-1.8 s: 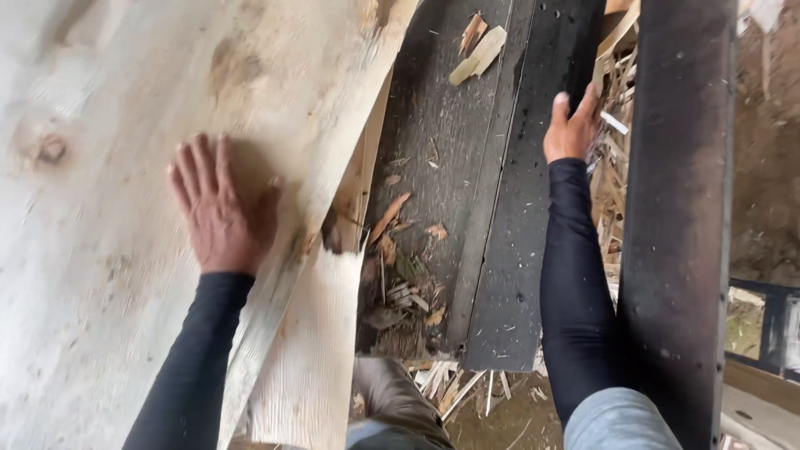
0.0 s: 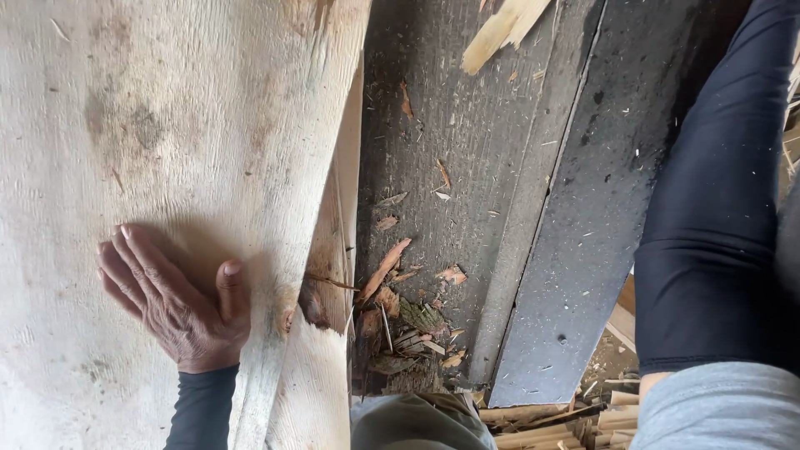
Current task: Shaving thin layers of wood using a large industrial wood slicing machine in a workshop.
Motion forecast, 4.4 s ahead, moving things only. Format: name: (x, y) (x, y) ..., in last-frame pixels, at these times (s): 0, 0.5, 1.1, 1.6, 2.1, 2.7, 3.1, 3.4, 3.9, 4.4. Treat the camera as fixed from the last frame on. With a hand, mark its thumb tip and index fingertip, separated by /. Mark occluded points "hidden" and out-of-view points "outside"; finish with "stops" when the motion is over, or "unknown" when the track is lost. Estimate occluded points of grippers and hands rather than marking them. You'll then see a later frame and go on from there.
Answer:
stack of wide veneer sheets with dark stain: (175, 162) (175, 162) (175, 162) (175, 162) (175, 162) (38, 217) (63, 231) (118, 125) (141, 119) (167, 139)
left hand: (227, 262)/(127, 237) (226, 263)/(119, 241) (226, 283)/(100, 262) (215, 310)/(102, 300) outside outside outside outside outside outside

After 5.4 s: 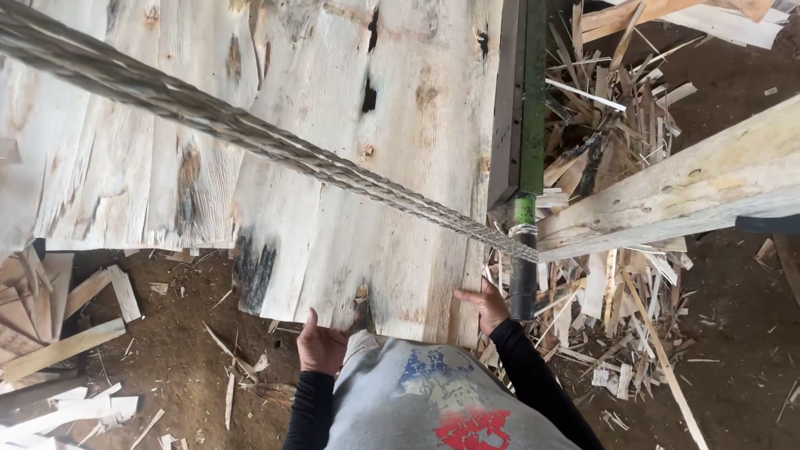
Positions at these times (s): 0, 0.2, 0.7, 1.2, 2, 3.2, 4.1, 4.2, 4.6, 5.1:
stack of wide veneer sheets with dark stain: (372, 150) (370, 151) (372, 150) (369, 141) (357, 132) (371, 120) (383, 105) (380, 105) (379, 112) (344, 154)
green cutter blade arm with black handle: (522, 100) (522, 100) (522, 100) (522, 100) (516, 103) (513, 114) (518, 112) (515, 112) (515, 118) (471, 145)
left hand: (316, 308)/(337, 292) (330, 304)/(339, 295) (315, 288)/(325, 288) (298, 283)/(311, 285) (315, 301)/(326, 288) (329, 285)/(338, 275) (320, 270)/(318, 252) (320, 273)/(316, 255) (311, 273)/(318, 270) (322, 298)/(327, 283)
right hand: (459, 291)/(462, 271) (461, 286)/(475, 268) (452, 278)/(462, 256) (461, 271)/(468, 254) (535, 252)/(508, 245) (493, 270)/(503, 242) (470, 285)/(495, 245) (469, 287)/(496, 248) (481, 285)/(506, 243) (460, 296)/(475, 275)

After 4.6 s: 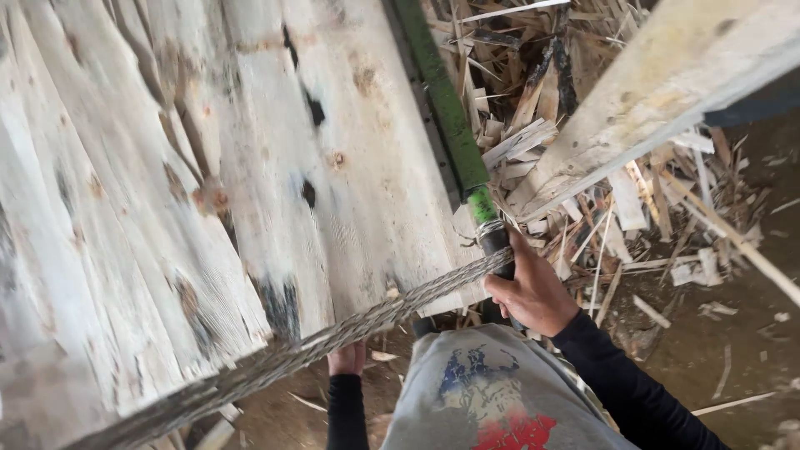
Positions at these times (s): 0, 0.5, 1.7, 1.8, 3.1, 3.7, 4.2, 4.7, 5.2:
stack of wide veneer sheets with dark stain: (322, 150) (293, 212) (272, 163) stops
green cutter blade arm with black handle: (440, 100) (406, 143) (355, 106) stops
bundle of long narrow veneer strips: hidden hidden (430, 198) (429, 195) (418, 154) (461, 85) (391, 98) (239, 216) (151, 299)
left hand: (344, 323)/(348, 316) (367, 339)/(364, 322) (361, 295)/(356, 288) (372, 282)/(367, 276) (437, 218)/(431, 194) (443, 217)/(435, 194) (426, 152)/(410, 122) (292, 211)/(298, 200) (235, 306)/(199, 295)
right hand: (489, 281)/(496, 225) (486, 285)/(490, 257) (506, 207)/(494, 204) (498, 199)/(485, 194) (474, 233)/(482, 213) (531, 235)/(539, 222) (463, 170)/(482, 115) (440, 175)/(426, 141) (501, 211)/(508, 166)

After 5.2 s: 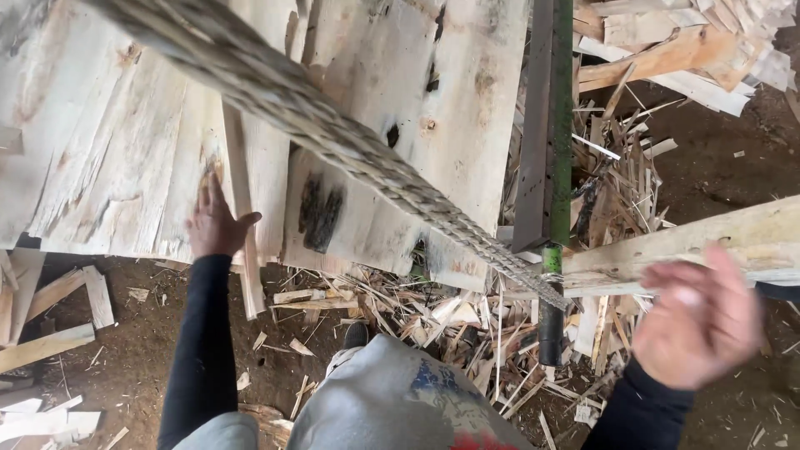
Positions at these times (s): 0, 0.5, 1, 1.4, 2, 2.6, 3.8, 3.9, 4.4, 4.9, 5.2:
stack of wide veneer sheets with dark stain: (412, 125) (402, 117) (398, 119) (409, 150) (407, 159) (406, 157) (380, 175) (387, 172) (416, 155) (460, 155) (460, 153)
green cutter blade arm with black handle: (550, 125) (550, 125) (550, 125) (550, 125) (550, 125) (554, 146) (517, 136) (519, 141) (551, 145) (639, 171) (664, 174)
bundle of long narrow veneer strips: (238, 162) (218, 159) stops
left hand: (270, 217)/(240, 185) (371, 243)/(378, 259) (363, 241)/(371, 242) (358, 282)/(364, 280) (358, 296)/(359, 291) (354, 305)/(351, 294) (345, 347)/(341, 334) (342, 345)/(344, 329) (363, 319)/(377, 304) (374, 297)/(372, 286) (367, 289)/(359, 272)

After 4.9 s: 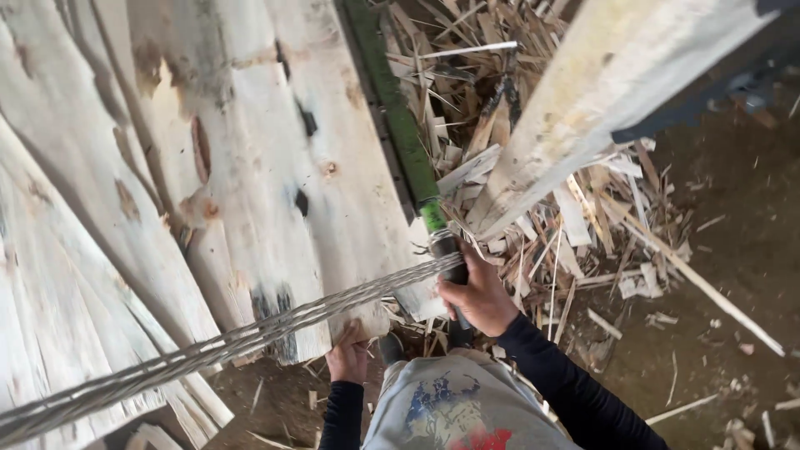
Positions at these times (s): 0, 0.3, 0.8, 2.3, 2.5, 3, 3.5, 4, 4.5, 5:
stack of wide veneer sheets with dark stain: (312, 169) (313, 165) (302, 165) (317, 202) (314, 205) (309, 227) (317, 206) (339, 192) (339, 174) (342, 180)
green cutter blade arm with black handle: (390, 112) (423, 98) (424, 98) (348, 173) (339, 185) (310, 188) (308, 174) (329, 156) (409, 123) (431, 124)
left hand: (355, 322)/(349, 313) (348, 318)/(334, 307) (346, 321)/(343, 309) (362, 297)/(363, 282) (365, 294)/(364, 279) (329, 291)/(337, 287) (362, 369)/(366, 351) (384, 362)/(379, 349) (362, 331)/(360, 323) (368, 335)/(368, 327)
right hand: (441, 288)/(444, 238) (438, 287)/(439, 236) (446, 284)/(449, 235) (459, 302)/(459, 260) (444, 300)/(450, 267) (443, 300)/(450, 275) (451, 292)/(450, 267) (458, 286)/(458, 269) (444, 294)/(449, 257) (449, 301)/(459, 255)

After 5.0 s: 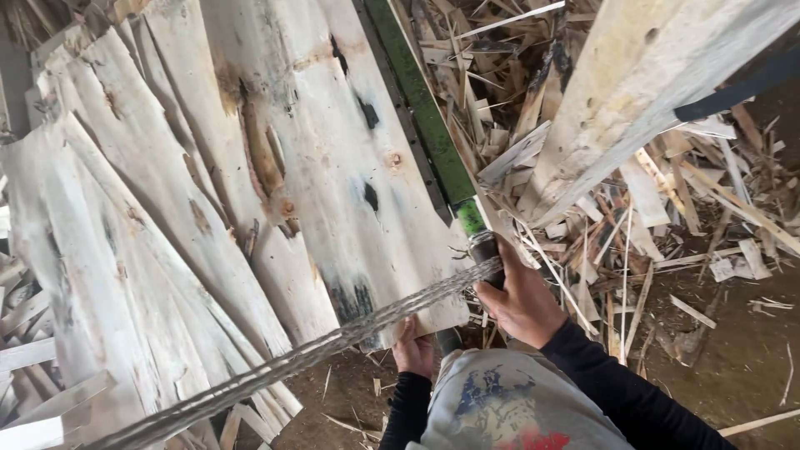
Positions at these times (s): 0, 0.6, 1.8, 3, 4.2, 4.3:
stack of wide veneer sheets with dark stain: (369, 169) (370, 172) (364, 195) (365, 165) (378, 177) (376, 172)
green cutter blade arm with black handle: (419, 106) (419, 130) (415, 135) (411, 107) (401, 89) (406, 82)
left hand: (406, 321)/(405, 312) (407, 324)/(414, 321) (425, 309)/(428, 302) (371, 301)/(370, 289) (383, 296)/(373, 275) (372, 298)/(361, 276)
right hand: (476, 286)/(485, 238) (487, 294)/(504, 250) (486, 280)/(491, 248) (495, 266)/(495, 231) stops

